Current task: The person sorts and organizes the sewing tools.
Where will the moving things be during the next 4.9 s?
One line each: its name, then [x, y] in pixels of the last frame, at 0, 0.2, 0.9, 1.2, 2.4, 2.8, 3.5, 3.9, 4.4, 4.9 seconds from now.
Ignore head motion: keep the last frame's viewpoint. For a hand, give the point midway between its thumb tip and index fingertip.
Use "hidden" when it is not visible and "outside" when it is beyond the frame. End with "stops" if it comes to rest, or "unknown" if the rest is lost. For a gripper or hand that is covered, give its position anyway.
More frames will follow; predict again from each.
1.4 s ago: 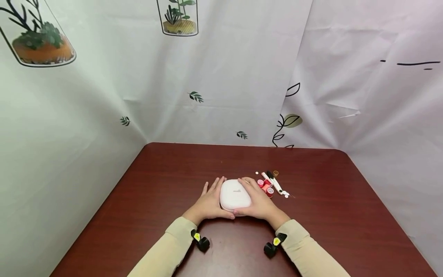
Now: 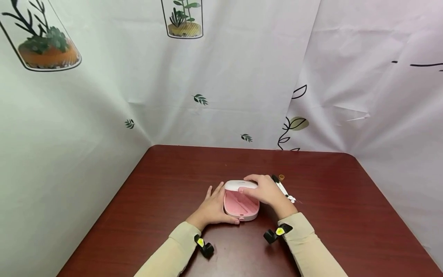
pale pink hinged sewing box: [242, 201] [242, 200] [241, 195] [242, 193] [242, 189] stops
pink divider tray: [241, 205] [241, 205] [241, 205] [241, 205] [241, 205] [241, 205] [240, 200] [241, 199] [245, 195] [264, 188]
right hand: [239, 185] [240, 178] [249, 159] [253, 159] [254, 158] [239, 184] [236, 198] [238, 197] [242, 191] [260, 184]

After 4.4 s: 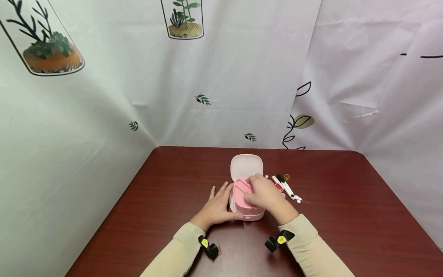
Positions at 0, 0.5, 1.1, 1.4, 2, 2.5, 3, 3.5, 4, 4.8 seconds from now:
pink divider tray: [248, 195] [267, 188] [306, 177] [315, 179] [315, 187] stops
right hand: [245, 191] [264, 184] [304, 174] [314, 176] [314, 185] [314, 186] [309, 178] [291, 181] [279, 196] [279, 198]

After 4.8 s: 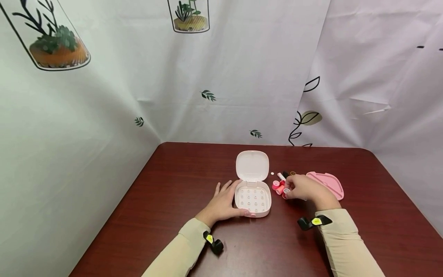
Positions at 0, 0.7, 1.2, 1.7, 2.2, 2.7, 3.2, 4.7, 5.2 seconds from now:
red thread spool: [286, 193] [273, 185] [260, 185] [252, 189] [251, 193] stops
right hand: [285, 196] [272, 188] [259, 187] [250, 190] [249, 194] [247, 196] [248, 198] [259, 183] [269, 179]

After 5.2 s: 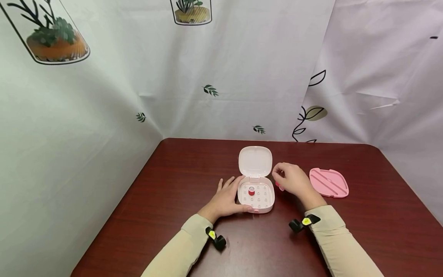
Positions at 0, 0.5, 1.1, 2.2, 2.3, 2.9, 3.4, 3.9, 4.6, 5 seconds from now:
red thread spool: [287, 180] [287, 180] [287, 180] [287, 180] [287, 180] [287, 180] [287, 180] [285, 181] [286, 174] [279, 174]
right hand: [273, 175] [282, 177] [284, 181] [299, 177] [301, 176] [297, 173] [289, 182] [288, 184] [284, 176] [277, 175]

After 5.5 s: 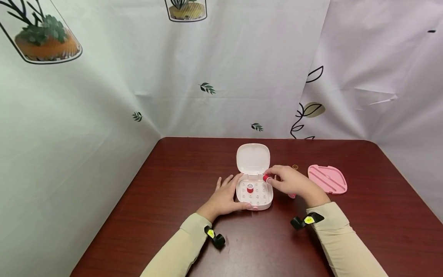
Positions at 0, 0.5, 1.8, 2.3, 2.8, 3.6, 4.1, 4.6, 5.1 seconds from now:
red thread spool: [267, 178] [262, 188] [260, 189] stops
right hand: [265, 180] [259, 189] [256, 191] [256, 192] [255, 191] [255, 190] [256, 188] [256, 185] [255, 183]

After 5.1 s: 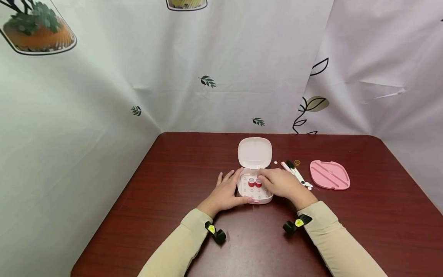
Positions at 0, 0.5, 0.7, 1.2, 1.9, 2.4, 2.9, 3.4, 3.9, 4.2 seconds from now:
pink thread spool: hidden hidden [277, 177] [278, 176] [275, 170] [262, 176] [255, 184] [254, 188] stops
right hand: [257, 179] [267, 166] [272, 164] [274, 173] [271, 169] [258, 177] [251, 187] [249, 191] stops

